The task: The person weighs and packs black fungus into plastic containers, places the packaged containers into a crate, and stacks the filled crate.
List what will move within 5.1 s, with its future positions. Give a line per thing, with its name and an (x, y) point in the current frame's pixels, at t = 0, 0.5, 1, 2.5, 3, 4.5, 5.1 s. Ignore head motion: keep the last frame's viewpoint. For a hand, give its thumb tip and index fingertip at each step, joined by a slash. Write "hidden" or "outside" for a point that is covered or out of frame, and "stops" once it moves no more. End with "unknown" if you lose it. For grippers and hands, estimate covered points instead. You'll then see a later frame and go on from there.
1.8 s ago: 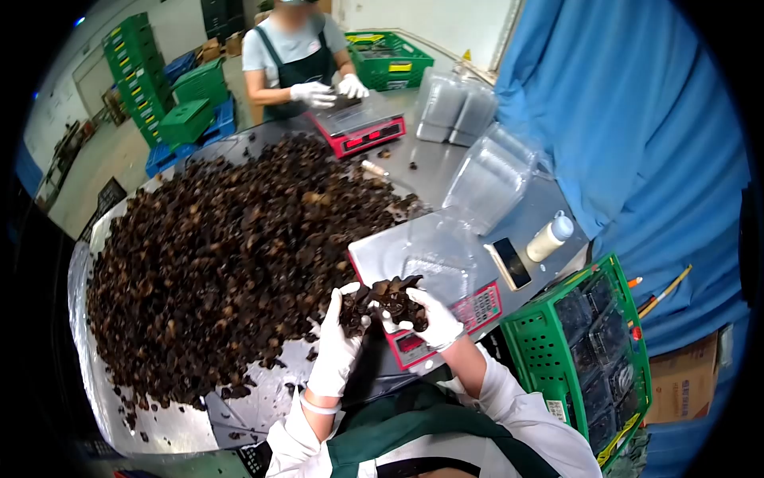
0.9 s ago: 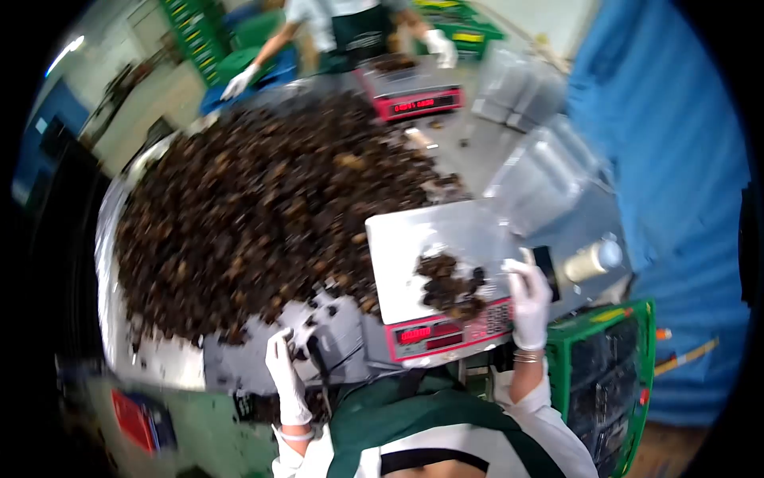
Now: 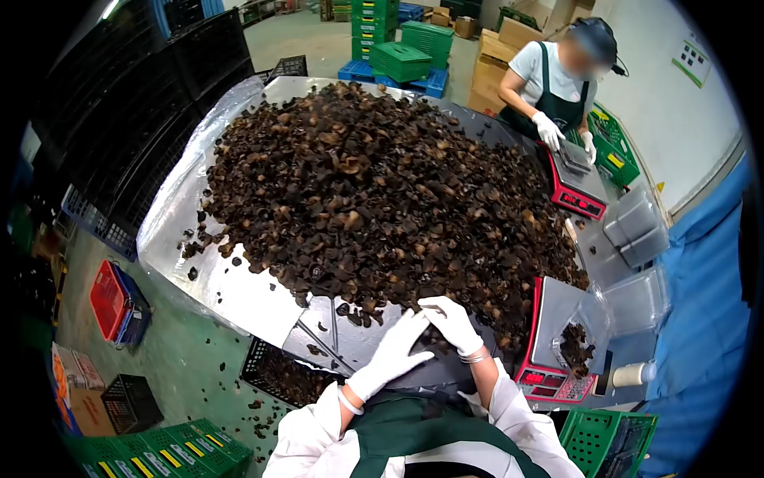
handful of black fungus: hidden hidden hidden (421, 362) (417, 359) (438, 348) (474, 349)
left hand: (430, 355)/(427, 319) (324, 276)/(296, 257) (356, 288)/(354, 269) (410, 357)/(408, 351) (390, 331)/(390, 325) (404, 357)/(404, 346) (439, 319)/(457, 315)
right hand: (425, 312)/(422, 303) (358, 278)/(358, 218) (371, 281)/(360, 267) (446, 366)/(438, 350) (453, 359)/(457, 338) (464, 327)/(450, 326) (517, 344)/(498, 334)

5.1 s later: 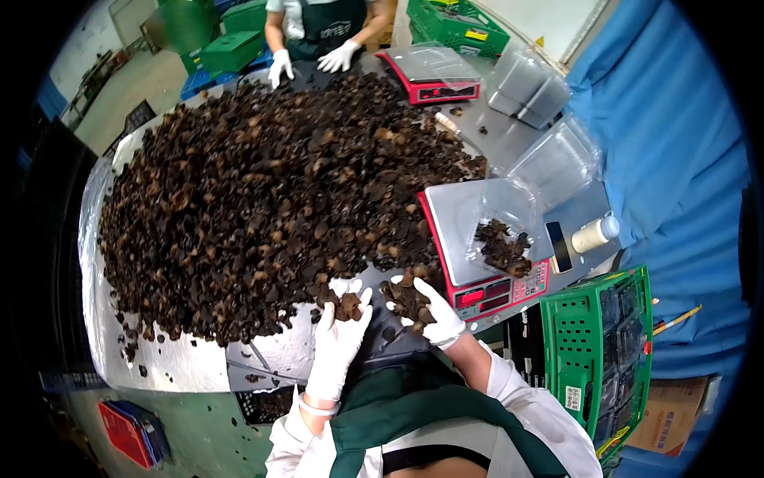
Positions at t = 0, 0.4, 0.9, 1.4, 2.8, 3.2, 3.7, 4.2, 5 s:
handful of black fungus: (384, 304) (504, 240) (498, 242) (500, 247) (500, 247) (500, 247) (500, 247) (500, 247) hidden
left hand: (321, 299)/(339, 284) (448, 223)/(455, 217) (485, 224)/(479, 214) (414, 293)/(410, 282) (342, 359)/(338, 341) (346, 329)/(329, 320) (344, 327)/(339, 312) (469, 257)/(462, 244) (472, 253)/(469, 246)
right hand: (419, 281)/(395, 281) (546, 221)/(538, 212) (539, 239)/(537, 215) (566, 242)/(567, 227) (551, 237)/(546, 227) (557, 239)/(551, 229) (557, 240)/(552, 230) (559, 246)/(556, 238) (545, 258)/(553, 243)

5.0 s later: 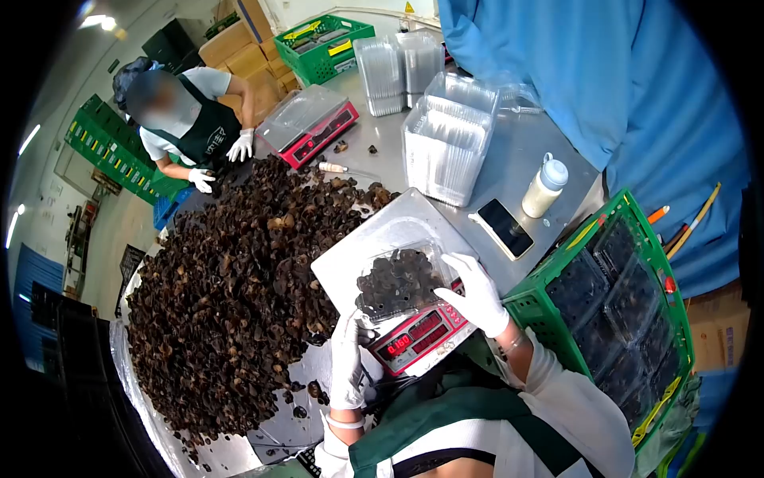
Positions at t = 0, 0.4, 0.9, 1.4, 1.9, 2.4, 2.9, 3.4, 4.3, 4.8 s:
clear plastic clamshell container: (400, 283) (402, 286) (389, 369) (377, 389) (647, 349) (602, 292) hidden hidden hidden hidden
clear plastic clamshell container: hidden hidden hidden hidden hidden hidden (433, 145) (407, 117) (368, 288) (368, 288)
left hand: (357, 317)/(360, 306) (370, 328)/(366, 321) (327, 356)/(323, 353) (373, 378)/(375, 369) (364, 398)/(374, 384) (310, 391)/(315, 381) (322, 417)/(323, 408) (311, 434)/(310, 426) (284, 416)/(280, 415) (276, 440)/(263, 435)
right hand: (441, 287)/(446, 264) (447, 290)/(446, 297) (430, 333)/(423, 301) (407, 420)/(414, 366) (671, 387)/(670, 360) (622, 261)/(635, 240) (451, 143)/(458, 142) (447, 131)/(453, 134) (319, 400)/(313, 396) (314, 387)/(306, 384)

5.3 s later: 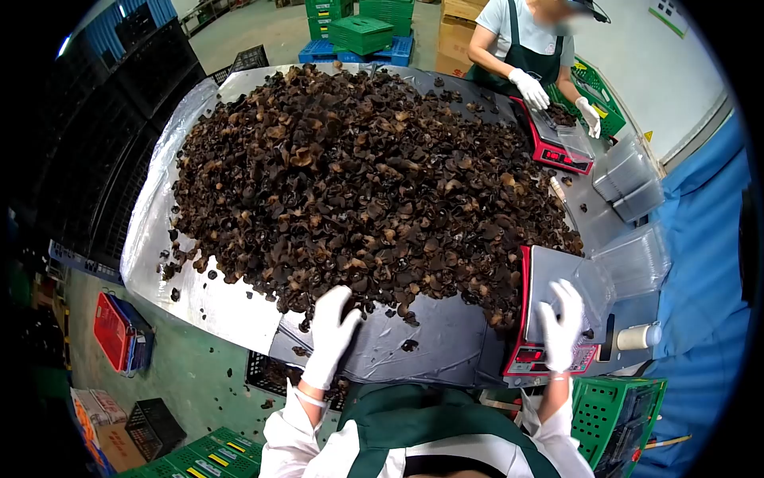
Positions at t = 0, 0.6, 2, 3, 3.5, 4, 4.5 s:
handful of black fungus: hidden hidden (412, 339) (412, 339) (412, 339) (412, 339) (428, 339)
left hand: (358, 315)/(347, 293) (369, 314)/(366, 299) (393, 337)/(386, 318) (377, 373)/(374, 361) (359, 373)/(365, 364) (311, 357)/(307, 347) (294, 355)/(287, 344)
right hand: (541, 308)/(554, 286) (389, 305)/(373, 276) (420, 314)/(420, 301) (461, 327)/(457, 316) (464, 331)/(461, 321) (429, 319)/(427, 315) (366, 371)/(358, 354)

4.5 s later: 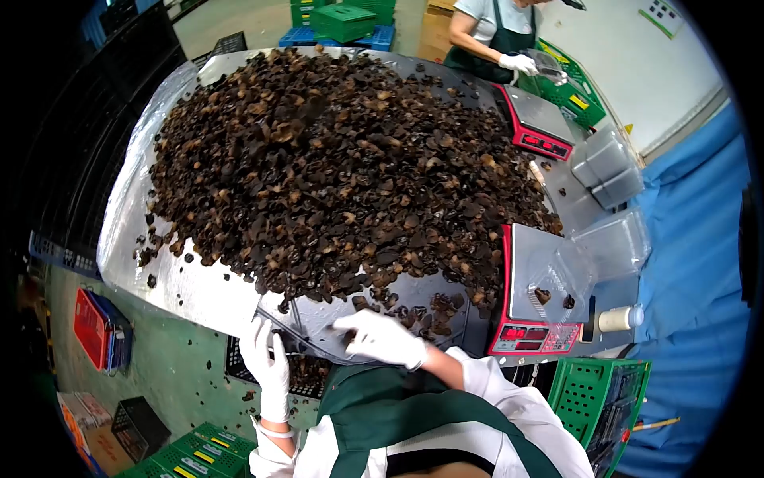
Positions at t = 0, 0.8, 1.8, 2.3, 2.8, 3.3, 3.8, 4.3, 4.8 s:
handful of black fungus: (412, 315) (396, 335) (468, 299) (564, 296) (557, 294) (558, 300) stops
left hand: (275, 336)/(267, 324) (394, 349)/(393, 316) (418, 272)/(450, 268) (564, 264)/(564, 267) (566, 258)/(574, 267) (566, 275)/(563, 265) (419, 343)/(419, 339) (330, 301)/(317, 282) (309, 312)/(296, 297)
right hand: (350, 349)/(341, 331) (397, 354)/(400, 310) (526, 282)/(505, 269) (603, 293)/(597, 281) (578, 287)/(584, 272) (586, 294)/(588, 283) (586, 299)/(582, 295) (358, 291)/(350, 263) (366, 294)/(354, 278)

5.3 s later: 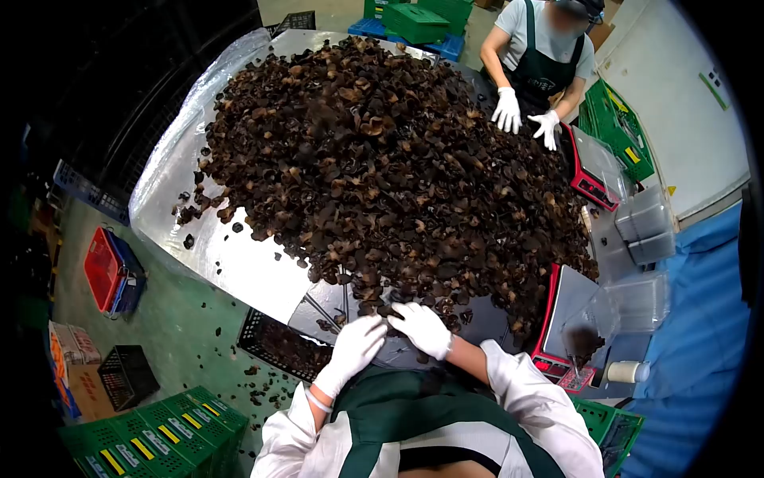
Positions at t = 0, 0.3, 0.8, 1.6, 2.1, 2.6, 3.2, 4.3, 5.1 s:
handful of black fungus: hidden (381, 310) (404, 324) (404, 324) (452, 317) (559, 327) (583, 335) stops
few pieces of black fungus: hidden hidden hidden hidden hidden hidden hidden (484, 315) (603, 339)
left hand: (382, 341)/(384, 327) (366, 307)/(350, 280) (371, 345)/(351, 313) (393, 342)/(397, 319) (417, 288)/(426, 289) (561, 293)/(570, 295) (574, 300)/(574, 301) (418, 333)/(421, 323) (435, 322)/(440, 317)
right hand: (402, 329)/(391, 316) (402, 309)/(403, 282) (431, 335)/(446, 290) (409, 334)/(402, 316) (502, 303)/(488, 293) (590, 328)/(586, 318) (618, 345)/(616, 342) (478, 312)/(475, 302) (591, 341)/(604, 331)

